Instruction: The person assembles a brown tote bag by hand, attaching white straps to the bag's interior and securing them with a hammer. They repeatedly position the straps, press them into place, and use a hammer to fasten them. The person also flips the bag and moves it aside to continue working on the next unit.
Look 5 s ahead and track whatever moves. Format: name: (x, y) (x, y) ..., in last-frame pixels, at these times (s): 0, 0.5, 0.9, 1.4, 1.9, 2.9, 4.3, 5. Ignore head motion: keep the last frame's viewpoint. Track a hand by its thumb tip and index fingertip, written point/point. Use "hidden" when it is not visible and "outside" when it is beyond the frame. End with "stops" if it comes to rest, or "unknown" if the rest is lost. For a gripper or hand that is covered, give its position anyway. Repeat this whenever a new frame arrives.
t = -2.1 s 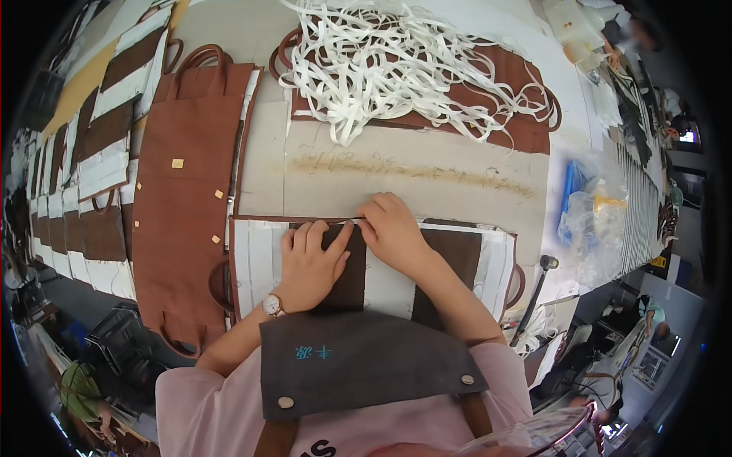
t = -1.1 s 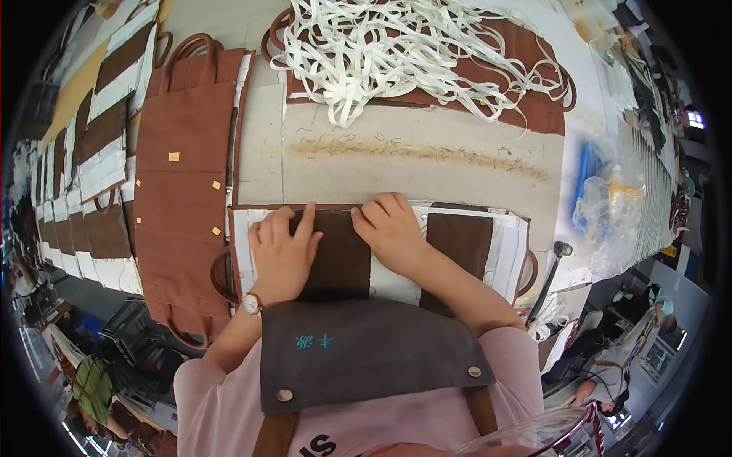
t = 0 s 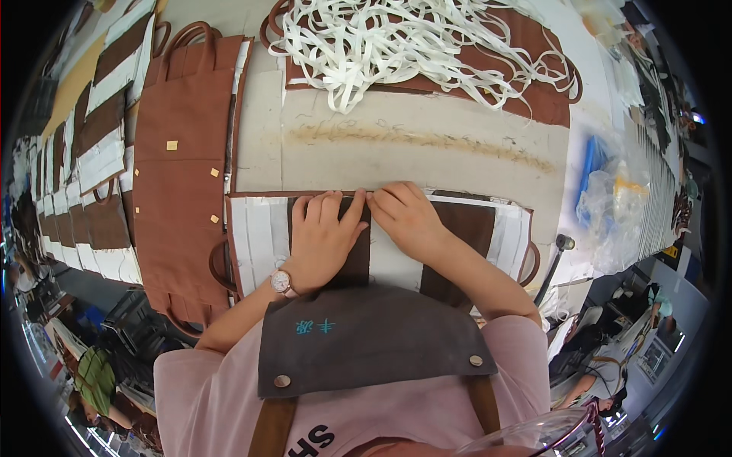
left hand: (358, 227)/(362, 193) (364, 218)/(368, 188) (367, 216)/(374, 197) (371, 212)/(381, 184) (382, 223)/(398, 208) (374, 214)/(385, 196) (413, 225)/(439, 205) (415, 228)/(437, 204)
right hand: (381, 219)/(372, 203) (393, 201)/(385, 196) (406, 199)/(398, 190) (399, 207)/(389, 195) (421, 201)/(422, 196) (426, 202)/(423, 192) (457, 203)/(458, 195) (457, 215)/(454, 205)

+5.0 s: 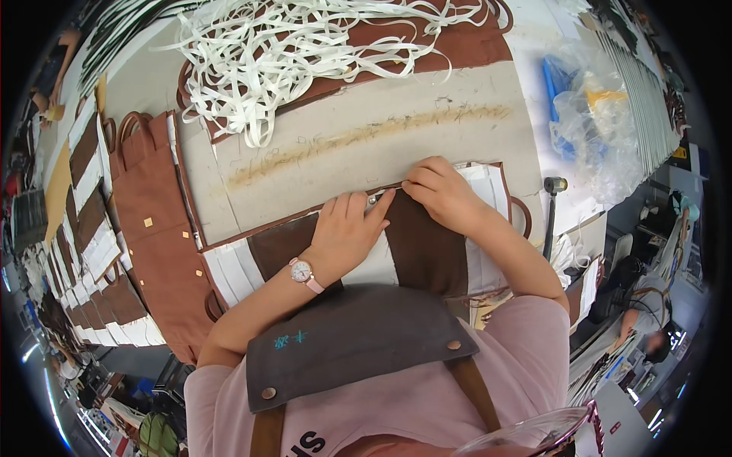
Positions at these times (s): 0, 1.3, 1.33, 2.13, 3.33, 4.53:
left hand: (381, 225)/(392, 194) (367, 218)/(394, 196) (367, 218)/(396, 196) (372, 217)/(404, 190) (411, 234)/(423, 190) (427, 219)/(442, 185)
right hand: (418, 198)/(410, 189) (419, 189)/(413, 178) (423, 187)/(417, 177) (434, 196)/(422, 191) (445, 181)/(436, 172) (463, 178)/(456, 172)

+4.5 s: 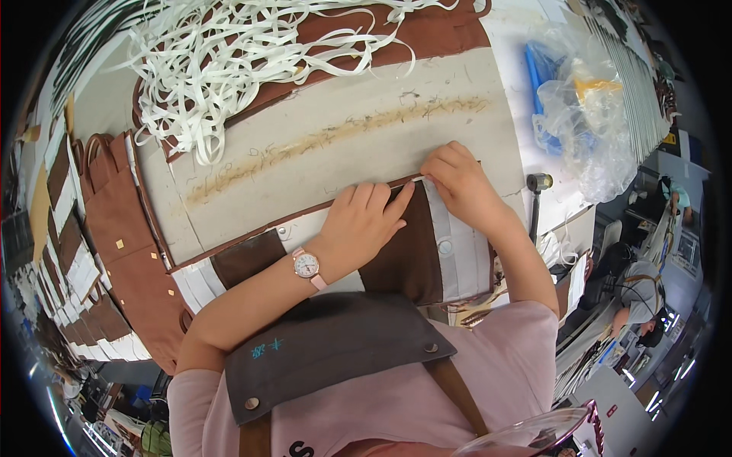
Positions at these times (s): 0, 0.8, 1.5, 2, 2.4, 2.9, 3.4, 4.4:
left hand: (397, 225)/(412, 188) (388, 218)/(399, 186) (405, 227)/(418, 185) (413, 221)/(425, 179) (412, 217)/(432, 176) (414, 217)/(439, 176) (418, 209)/(436, 177) (422, 206)/(443, 174)
right hand: (436, 179)/(427, 173) (428, 197)/(418, 184) (450, 186)/(443, 174) (448, 190)/(443, 179) (459, 174)/(462, 163) (463, 175)/(458, 166) (465, 184)/(458, 170) (464, 190)/(456, 170)

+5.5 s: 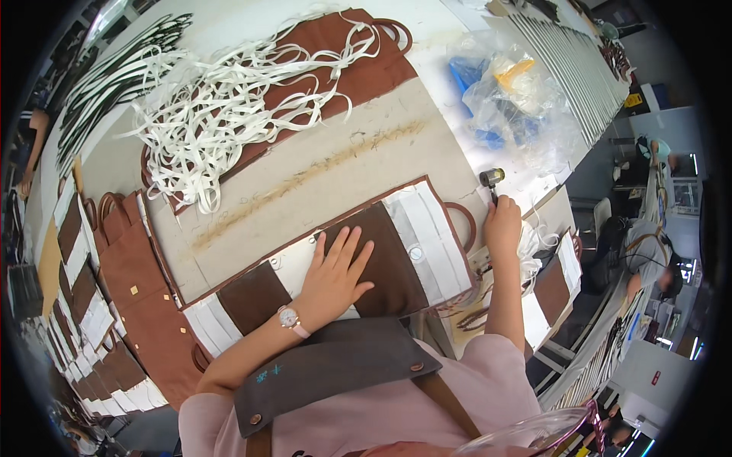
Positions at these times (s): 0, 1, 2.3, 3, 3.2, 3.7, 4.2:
brown tote bag panel with white-striped lining: (315, 280) hidden (340, 281) (316, 292) stops
black-handled hammer: (496, 206) (433, 225) (305, 264) (287, 267) (265, 287) (221, 291) (385, 230)
right hand: (494, 204)/(499, 205) (405, 210)/(425, 213) (298, 253)/(323, 251) (281, 267)/(309, 265) (259, 285)/(283, 281) (210, 302)/(230, 291) (369, 226)/(385, 224)

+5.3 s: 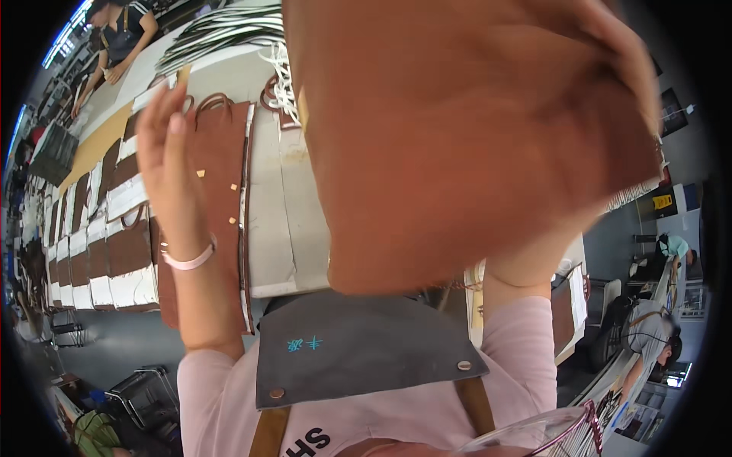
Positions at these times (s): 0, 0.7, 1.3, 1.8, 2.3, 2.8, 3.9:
brown tote bag panel with white-striped lining: (457, 126) (365, 199) (378, 205) (376, 210) (377, 214) (375, 210) (378, 229)
left hand: (178, 118)/(170, 90) (216, 202)/(214, 194) (234, 220)/(231, 202) (320, 210)/(310, 171) (283, 204)/(266, 172) (245, 212)/(244, 192) (233, 225)/(241, 207)
right hand: (495, 16)/outside (497, 199)/(494, 190) (505, 197)/(515, 183) (394, 189)/(411, 159) (445, 177)/(475, 166) (483, 183)/(496, 178) (426, 201)/(439, 175)

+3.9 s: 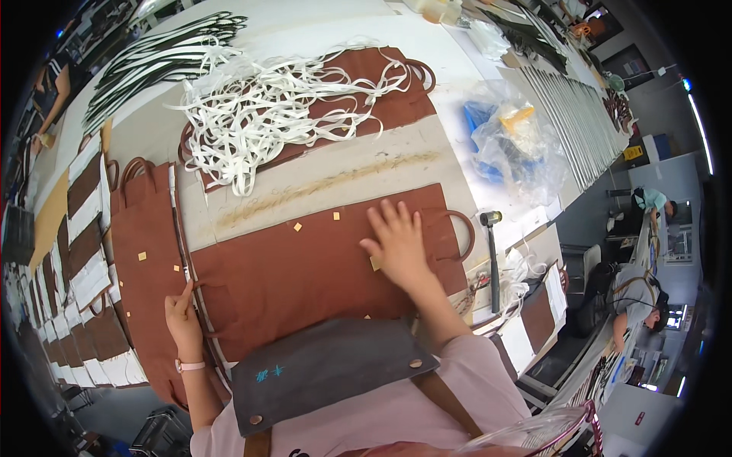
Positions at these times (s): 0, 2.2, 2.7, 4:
brown tote bag panel with white-striped lining: (326, 274) (194, 277) (156, 307) (164, 297)
left hand: (186, 302)/(188, 283) (146, 389)/(146, 380) (195, 412)/(198, 405) (113, 327)/(102, 312)
right hand: (370, 236)/(380, 205) (406, 50)/(376, 42) (107, 163)/(113, 151) (235, 277)/(222, 244)

